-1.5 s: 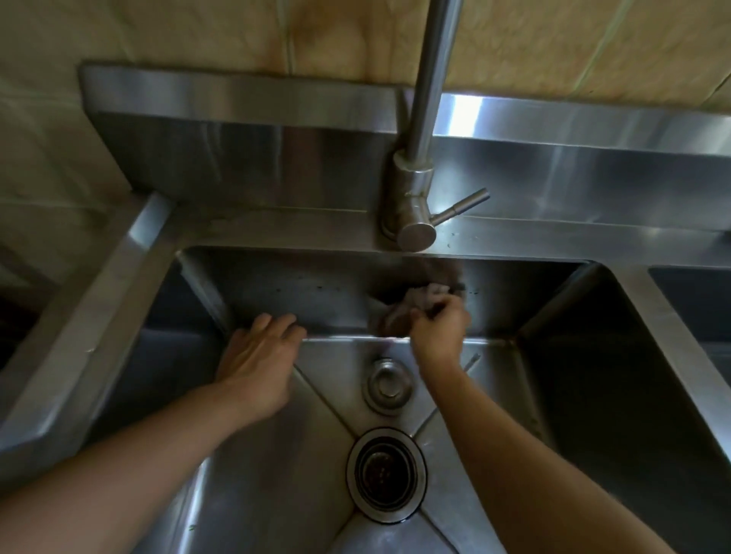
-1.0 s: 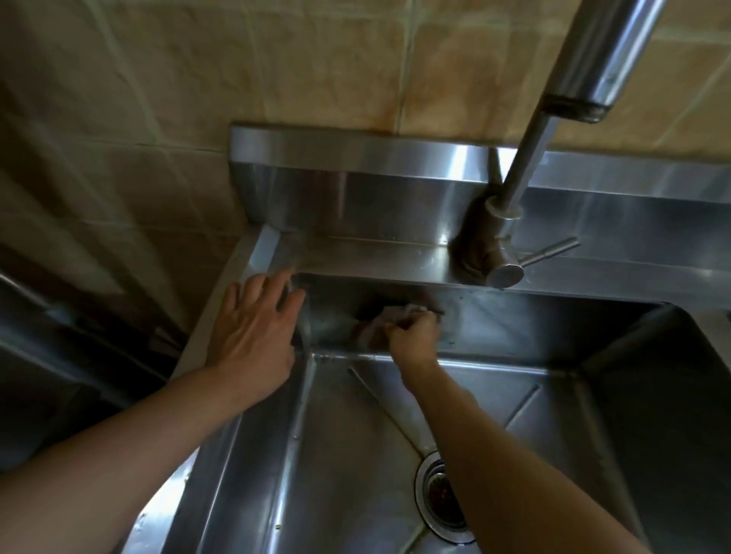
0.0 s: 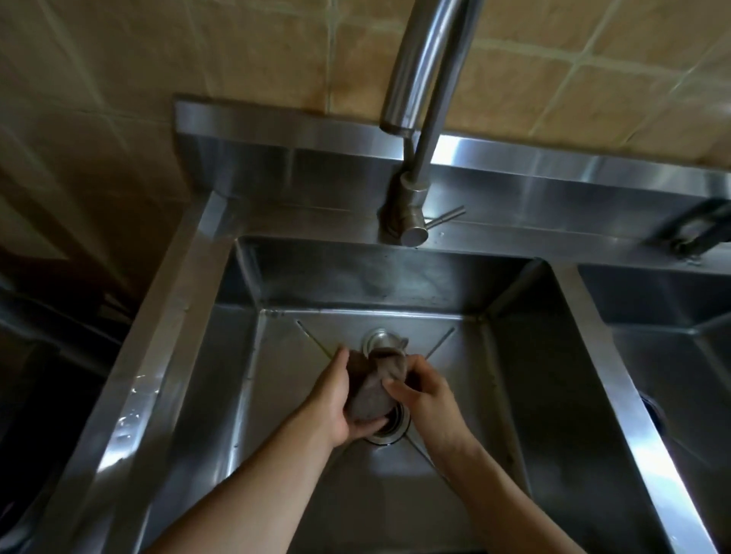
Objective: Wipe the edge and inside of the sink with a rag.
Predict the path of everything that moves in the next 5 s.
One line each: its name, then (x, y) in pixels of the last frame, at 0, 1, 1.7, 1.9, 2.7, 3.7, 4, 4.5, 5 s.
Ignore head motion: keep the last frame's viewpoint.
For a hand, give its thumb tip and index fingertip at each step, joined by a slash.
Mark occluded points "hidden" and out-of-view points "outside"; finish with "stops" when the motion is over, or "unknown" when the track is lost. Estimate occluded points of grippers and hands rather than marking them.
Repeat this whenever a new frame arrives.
grey-brown rag: (375, 383) (378, 393) (340, 255) (351, 205) (247, 202) (212, 231) (170, 331) (258, 432) (385, 387)
left hand: (349, 345)/(377, 374) (349, 364)/(358, 368) (285, 256)/(288, 255) (244, 254)/(234, 236) (191, 263)/(189, 233) (119, 318)/(128, 273) (105, 348)/(114, 301) (140, 389)/(143, 337) (354, 389)/(397, 420)
right hand: (385, 384)/(386, 375) (387, 361)/(402, 367) (351, 249)/(371, 232) (355, 200)/(370, 185) (240, 218)/(234, 194) (205, 257)/(199, 216) (198, 359)/(158, 310) (267, 439)/(260, 429) (377, 377)/(389, 341)

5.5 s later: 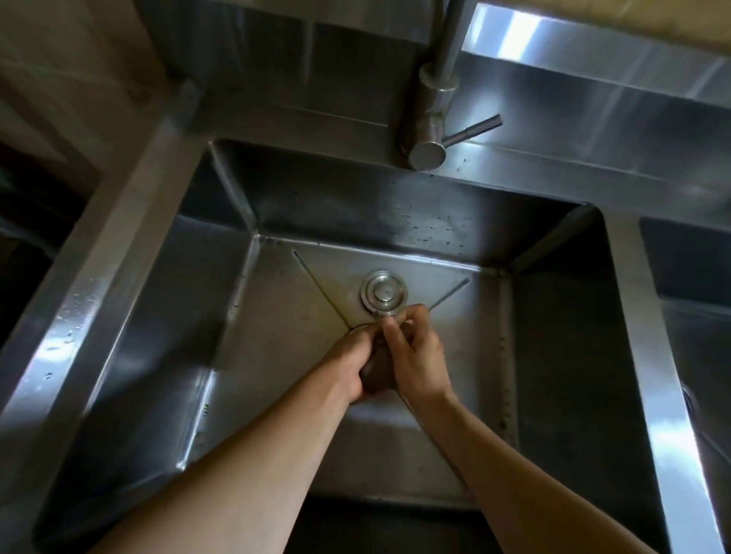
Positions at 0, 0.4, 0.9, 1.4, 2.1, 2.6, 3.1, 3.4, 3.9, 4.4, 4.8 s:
grey-brown rag: (380, 363) (378, 360) (380, 359) (380, 362) (375, 339) (379, 350) (387, 349) (387, 353) (377, 344) stops
left hand: (397, 325)/(413, 346) (366, 342)/(377, 342) (364, 334)/(370, 345) (363, 328)/(376, 344) (376, 323)/(377, 338) (380, 336)/(390, 346) (374, 307)/(379, 327) (381, 312)/(385, 331) (385, 321)/(395, 338) (391, 332)/(400, 340) (392, 328)/(404, 339)
right hand: (384, 317)/(387, 327) (363, 354)/(365, 333) (387, 331)/(378, 342) (373, 341)/(365, 348) (386, 322)/(385, 305) (378, 318)/(380, 333) (378, 323)/(371, 334) (375, 329)/(374, 342) (392, 317)/(384, 324) (373, 321)/(374, 323) (373, 317)/(375, 316)

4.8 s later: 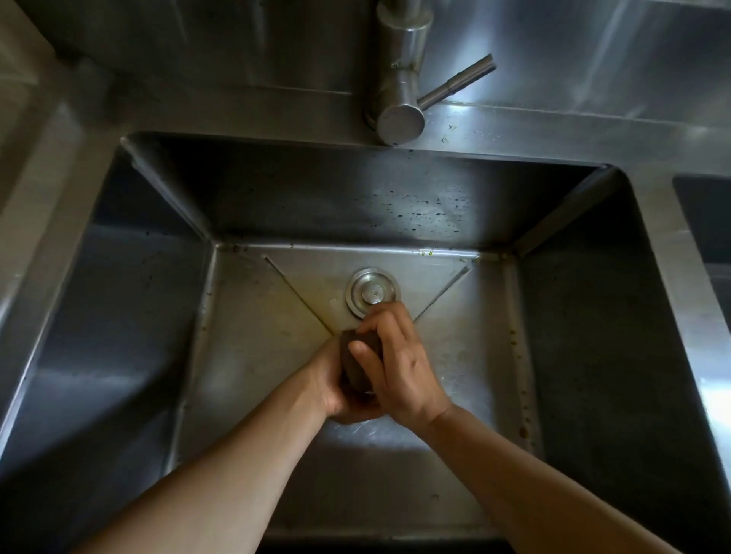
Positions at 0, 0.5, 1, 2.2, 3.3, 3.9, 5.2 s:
grey-brown rag: (360, 361) (374, 362) (383, 365) (373, 366) (380, 382) (369, 384) (514, 136)
left hand: (383, 340)/(398, 354) (361, 322)/(380, 332) (371, 315)/(375, 342) (348, 313)/(357, 330) (379, 374)/(383, 324) (327, 323)/(309, 330) (337, 176)/(348, 113)
right hand: (355, 335)/(361, 331) (370, 320)/(370, 335) (369, 337)/(367, 358) (369, 331)/(355, 355) (421, 366)/(394, 349) (485, 325)/(446, 320) (469, 152)/(478, 106)

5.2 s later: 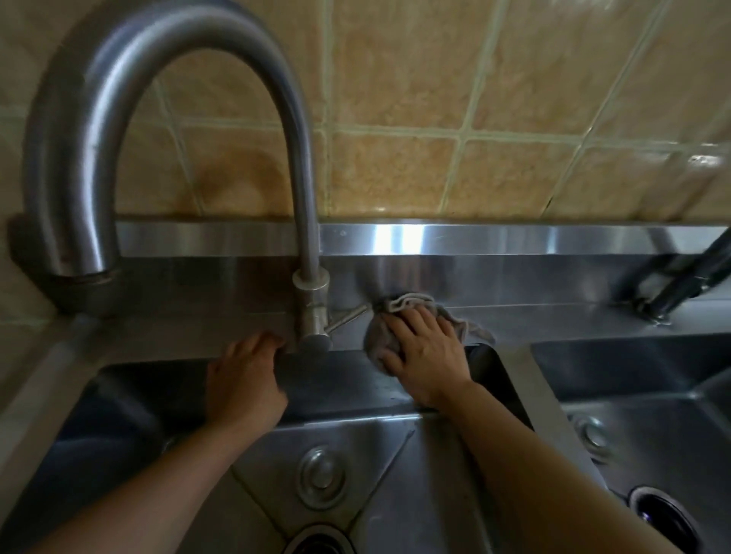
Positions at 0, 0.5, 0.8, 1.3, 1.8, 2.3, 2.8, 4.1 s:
grey-brown rag: (411, 331) (529, 323) (403, 331) (536, 327) (373, 333) (397, 246) (501, 254) (317, 413)
left hand: (278, 377)/(286, 329) (282, 380)/(287, 336) (280, 387)/(281, 337) (284, 390)/(285, 340) (287, 384)/(296, 332) (280, 375)/(294, 327) (279, 387)/(293, 348) (139, 395)/(158, 331)
right hand: (380, 347)/(384, 311) (501, 313)/(527, 304) (371, 336)/(388, 306) (514, 312)/(538, 305) (362, 334)/(350, 321) (376, 270)/(375, 224) (464, 247)/(515, 218) (325, 400)/(320, 391)

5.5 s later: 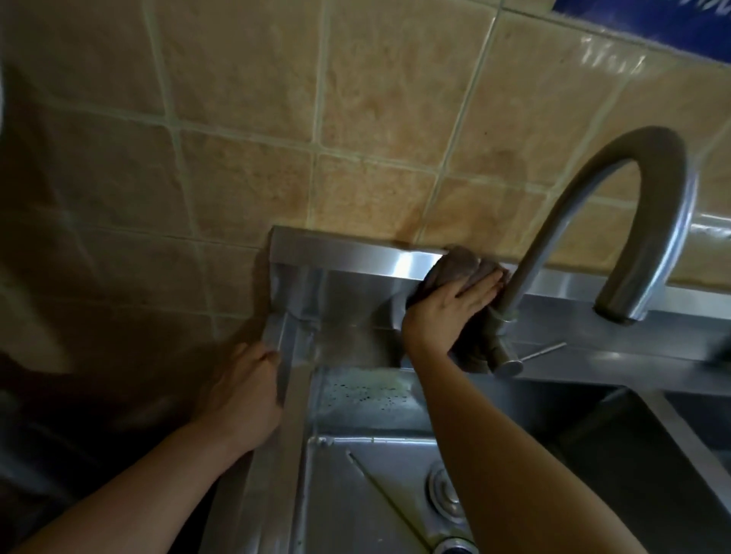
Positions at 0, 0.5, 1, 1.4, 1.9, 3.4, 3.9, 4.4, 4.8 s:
grey-brown rag: (457, 286) (430, 296) (404, 305) (445, 316) (348, 347) (264, 418) (286, 356) (250, 480) (268, 496)
left hand: (277, 391)/(285, 346) (268, 378)/(273, 337) (246, 403)/(265, 379) (252, 407)/(270, 383) (255, 415)/(270, 375) (183, 473)/(201, 419) (216, 544)/(202, 479) outside outside

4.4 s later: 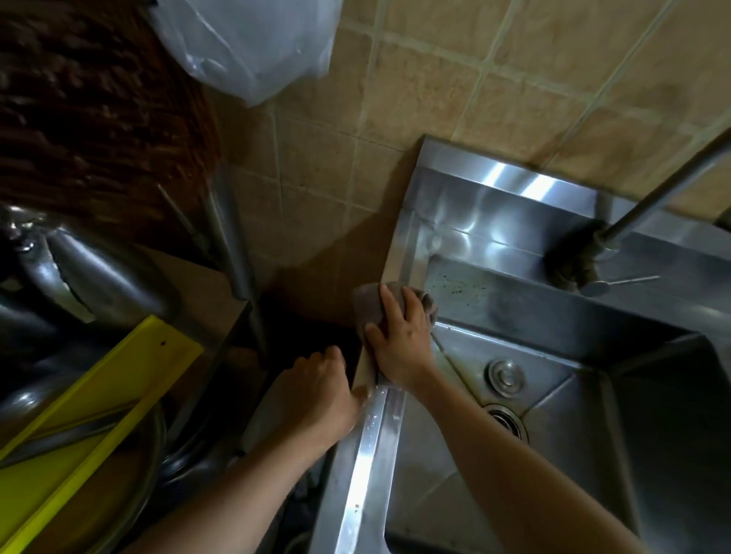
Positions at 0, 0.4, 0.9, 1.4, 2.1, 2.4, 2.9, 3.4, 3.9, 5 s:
grey-brown rag: (391, 312) (400, 324) (366, 443) outside outside outside outside outside outside outside
left hand: (368, 375)/(342, 361) (341, 458)/(315, 430) outside outside outside outside outside outside outside (608, 408)/(610, 395)
right hand: (368, 321)/(384, 282) (364, 313)/(379, 276) (319, 464)/(333, 402) outside/(303, 505) outside outside outside outside outside (709, 389)/(711, 357)

